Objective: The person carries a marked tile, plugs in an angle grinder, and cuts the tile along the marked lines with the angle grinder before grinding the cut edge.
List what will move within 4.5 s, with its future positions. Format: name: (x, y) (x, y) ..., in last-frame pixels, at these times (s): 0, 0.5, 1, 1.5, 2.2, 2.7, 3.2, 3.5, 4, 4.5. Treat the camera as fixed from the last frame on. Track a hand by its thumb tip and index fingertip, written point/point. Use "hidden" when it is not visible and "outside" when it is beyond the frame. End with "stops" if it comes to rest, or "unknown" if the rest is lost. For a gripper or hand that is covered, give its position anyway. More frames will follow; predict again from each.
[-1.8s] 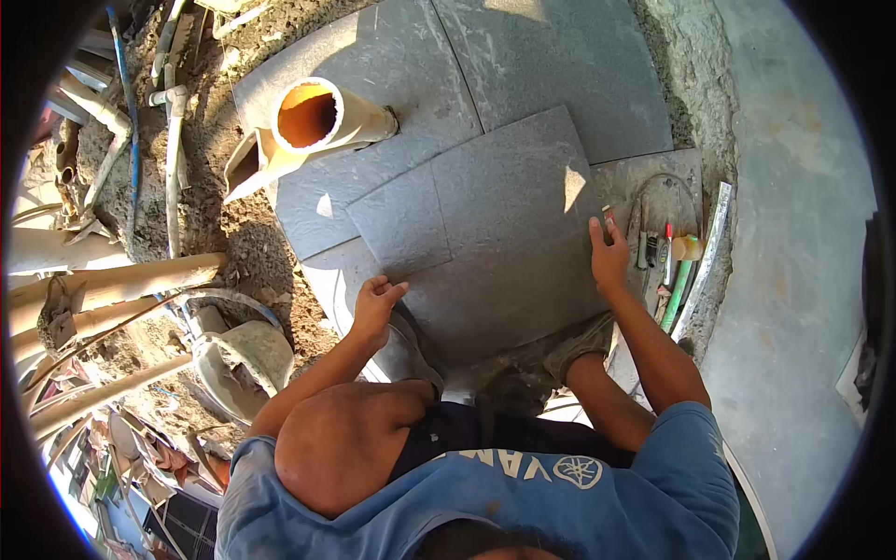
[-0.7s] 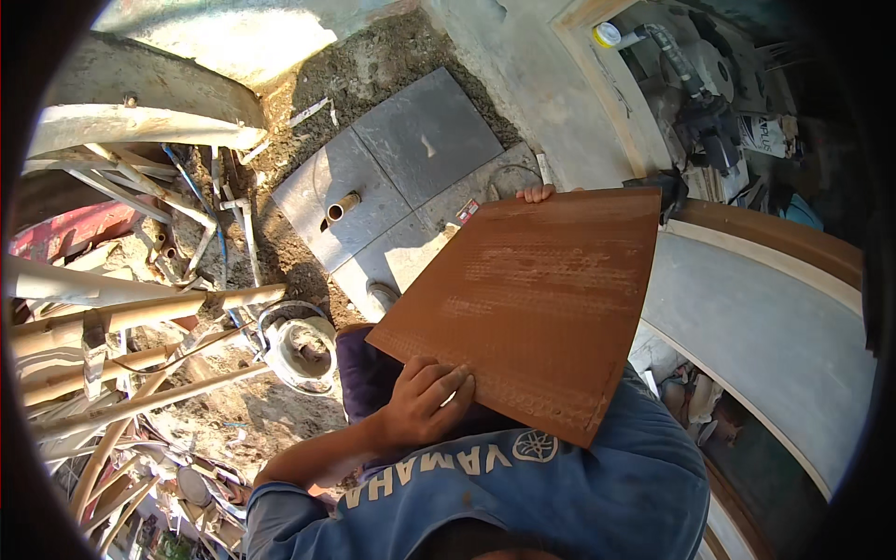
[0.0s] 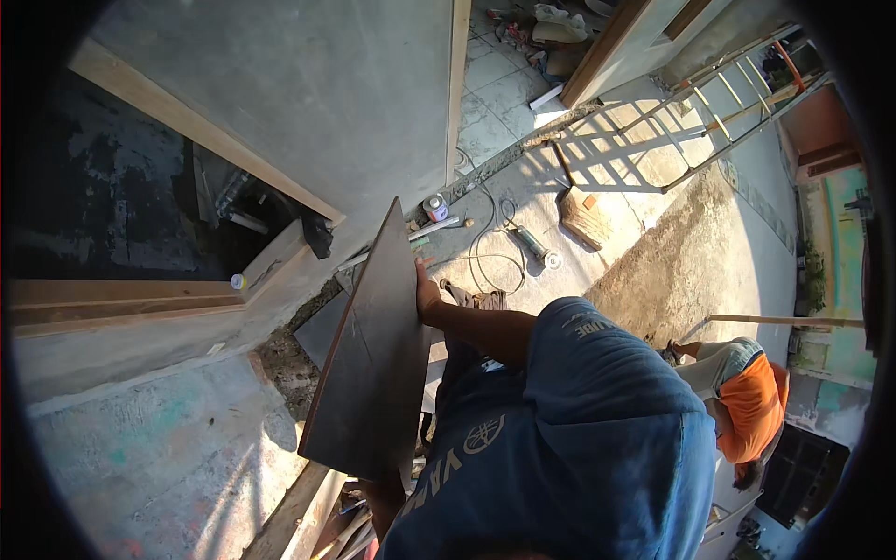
large dark grey marked tile: (372, 357) (392, 300) (511, 229) (630, 264) (637, 182) (608, 218) (614, 231) (602, 225) (588, 244) (583, 244)
scored wooden block: (582, 217) (582, 217) (582, 217) (582, 217) (582, 217) (582, 217) (582, 217) (582, 217) (606, 217) (626, 190)
wooden-handled hammer: (561, 161) (561, 161) (561, 161) (561, 161) (561, 161) (561, 161) (580, 163) (585, 160) (576, 156) (576, 156)
small brown tile offcut: (588, 203) (588, 203) (588, 203) (588, 203) (588, 203) (588, 203) (588, 203) (588, 203) (596, 191) (602, 181)
left hand: (390, 461)/(381, 463) (344, 398)/(325, 388) (447, 245)/(445, 227) (590, 210)/(587, 186) (648, 144)/(633, 136) (604, 185)/(589, 181) (599, 154)/(603, 157) (599, 156)/(605, 166) (580, 201)/(586, 212) (595, 180)/(600, 186)
right hand: (416, 261)/(406, 280) (475, 259)/(444, 263) (562, 288)/(532, 262) (609, 315)/(592, 278) (633, 244)/(613, 243) (621, 239)/(605, 249) (607, 212)/(597, 217) (596, 210)/(585, 211) (587, 239)/(579, 245) (585, 243)/(579, 258)

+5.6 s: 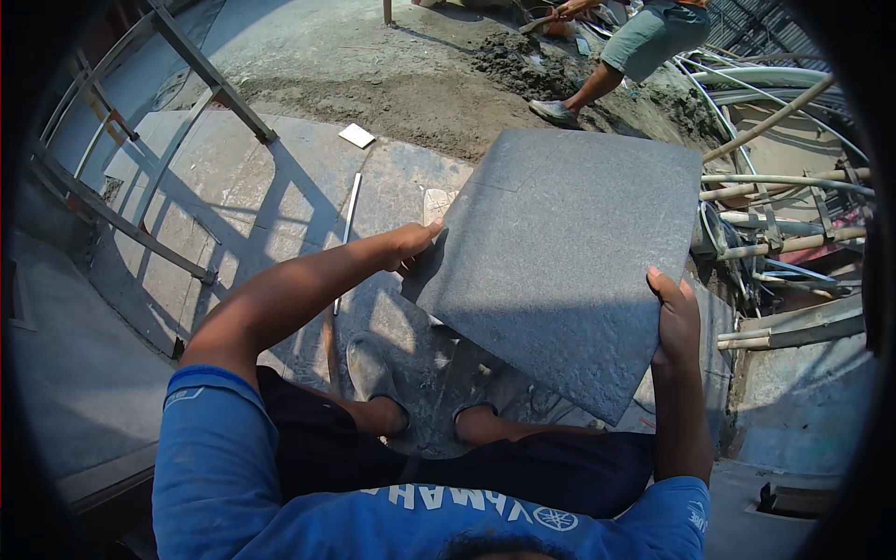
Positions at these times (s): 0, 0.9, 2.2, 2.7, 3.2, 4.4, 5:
large dark grey marked tile: (567, 259) (454, 278) (446, 256) stops
left hand: (432, 217)/(422, 246) (407, 193)/(390, 204) (335, 191)/(339, 149) (250, 275)/(268, 282) (308, 490)/(302, 479) (558, 459)/(550, 437) (447, 524)/(473, 506)
right hand: (653, 271)/(641, 265) (452, 352)/(445, 368) (536, 340)/(543, 323) (516, 344)/(522, 322) (509, 350)/(515, 329) (617, 487)/(598, 461) (541, 533)/(540, 524)

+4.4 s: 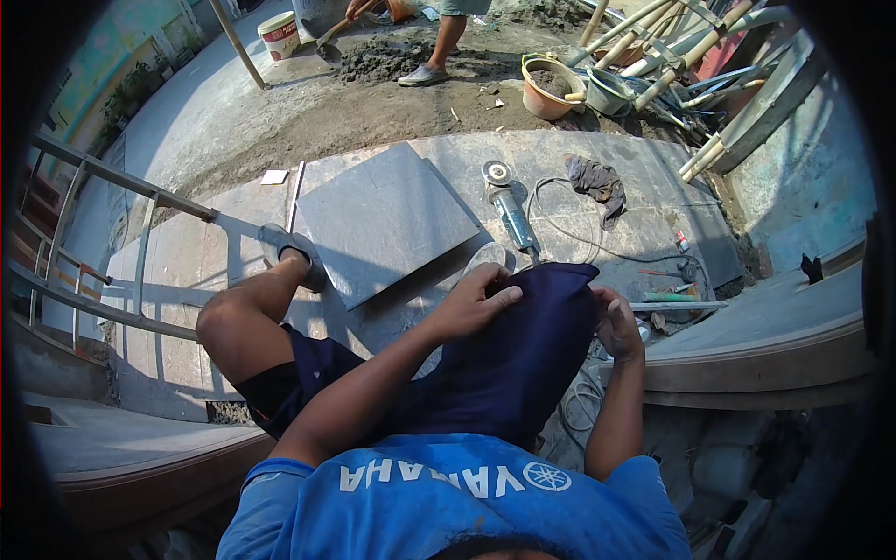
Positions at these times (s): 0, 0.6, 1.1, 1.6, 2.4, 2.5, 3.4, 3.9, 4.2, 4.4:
blue and silver angle grinder: (508, 207) (508, 207) (508, 207) (515, 208) (459, 144) (412, 136) (318, 161) (330, 167) (338, 174) (328, 177)
left hand: (520, 291)/(510, 283) (444, 401)/(464, 375) (257, 118)/(265, 83) (315, 178)/(320, 164) (413, 176)/(422, 186) (400, 153)/(420, 162) (282, 160)/(340, 150) (314, 161)/(357, 162) (321, 170)/(354, 161) (311, 175)/(339, 162)
right hand: (615, 302)/(588, 295) (585, 405)/(580, 398) (539, 193)/(556, 177) (520, 241)/(539, 224) (473, 188)/(472, 189) (436, 176)/(424, 181) (313, 224)/(315, 206) (322, 220)/(327, 205) (325, 219)/(333, 204) (319, 213)/(333, 193)

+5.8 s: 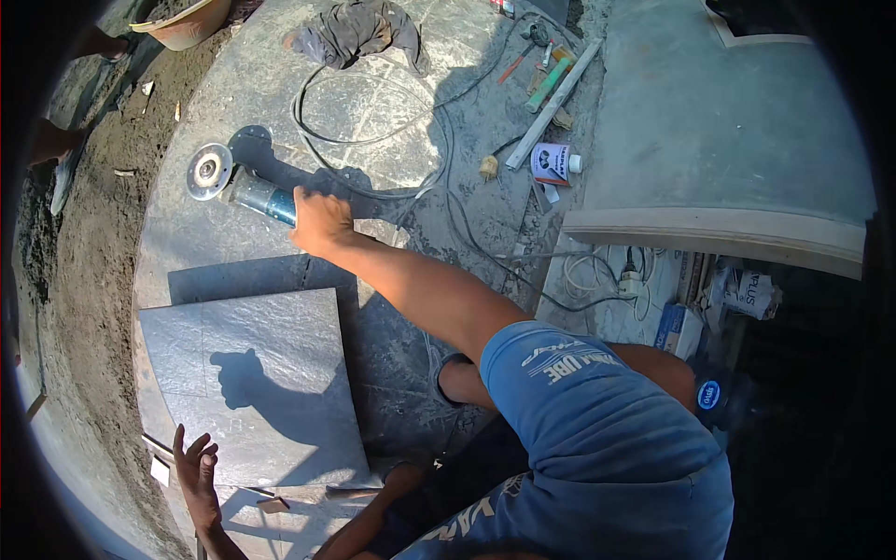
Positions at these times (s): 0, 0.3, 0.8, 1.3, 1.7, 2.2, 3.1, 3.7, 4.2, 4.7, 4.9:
beige power plug with cord: (489, 167) (489, 167) (490, 175) (468, 23) (671, 234) hidden hidden outside outside outside outside
left hand: (209, 453)/(179, 424) (202, 437)/(177, 407) (256, 320)/(243, 300) (289, 233)/(301, 183) (505, 469)/(452, 334) unknown
right hand: (295, 233)/(304, 192) (297, 240)/(311, 198) (502, 177)/(484, 164) (451, 45)/(460, 24) (653, 256)/(652, 209) unknown

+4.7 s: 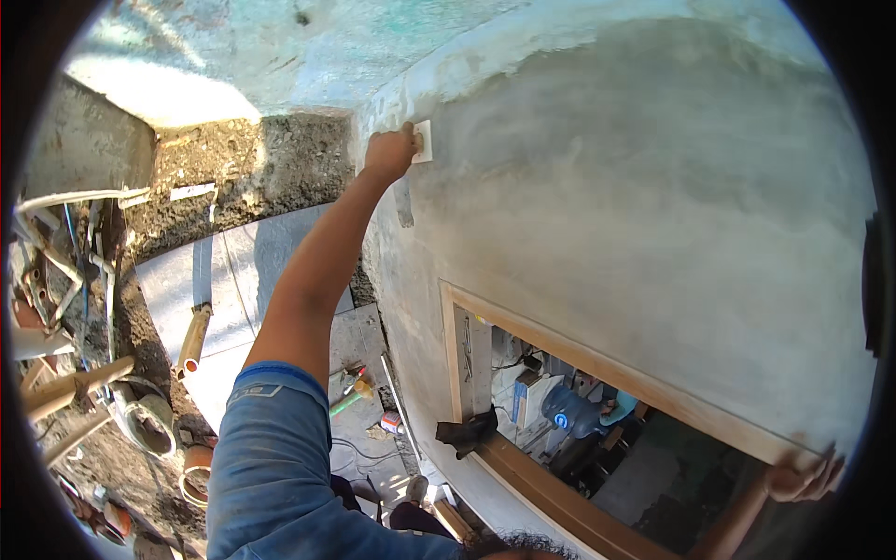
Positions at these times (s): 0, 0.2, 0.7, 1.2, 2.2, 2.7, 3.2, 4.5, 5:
blue and silver angle grinder: (317, 491) (317, 491) (317, 491) (317, 491) (317, 491) (317, 491) (317, 491) (346, 532) (344, 519)
wooden-handled hammer: (398, 504) (398, 504) (398, 504) (398, 504) (398, 504) (398, 504) (398, 504) hidden (380, 525)
beige power plug with cord: (417, 141) (397, 138) hidden hidden hidden hidden hidden hidden hidden
left hand: (417, 147)/(406, 130) (387, 197)/(359, 169) (447, 521)/(470, 503) (478, 552)/(490, 543) (477, 538)/(475, 530) (474, 558)/(475, 556) (447, 545)/(446, 541) (403, 496)/(397, 499) (390, 508)/(386, 510)

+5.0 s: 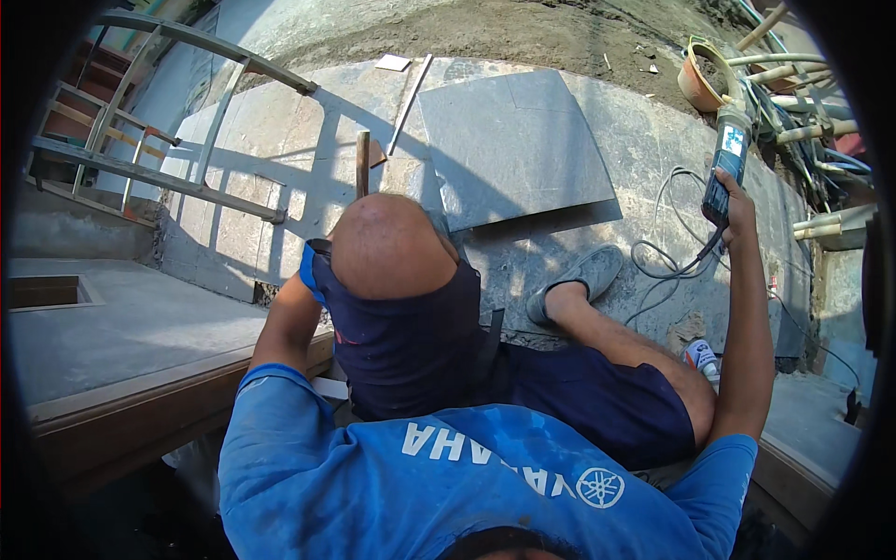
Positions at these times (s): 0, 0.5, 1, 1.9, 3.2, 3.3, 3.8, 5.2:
blue and silver angle grinder: (727, 161) (691, 113) (615, 112) (523, 109) (482, 88) (486, 79) (486, 90) (488, 92)
wooden-handled hammer: (363, 168) (354, 186) (333, 197) (338, 168) stops
left hand: (372, 224)/(364, 213) (360, 196)/(349, 195) (343, 209)/(330, 207) (520, 136)/(541, 134) (447, 77)/(490, 95) (493, 88)/(489, 89) (501, 101)/(485, 92) (504, 97)/(471, 82)
right hand: (714, 167)/(712, 177) (698, 143)/(696, 153) (625, 152)/(627, 156) (495, 194)/(507, 171) (466, 136)/(501, 120) (476, 128)/(504, 115) (483, 125)/(505, 115) (489, 119)/(506, 114)

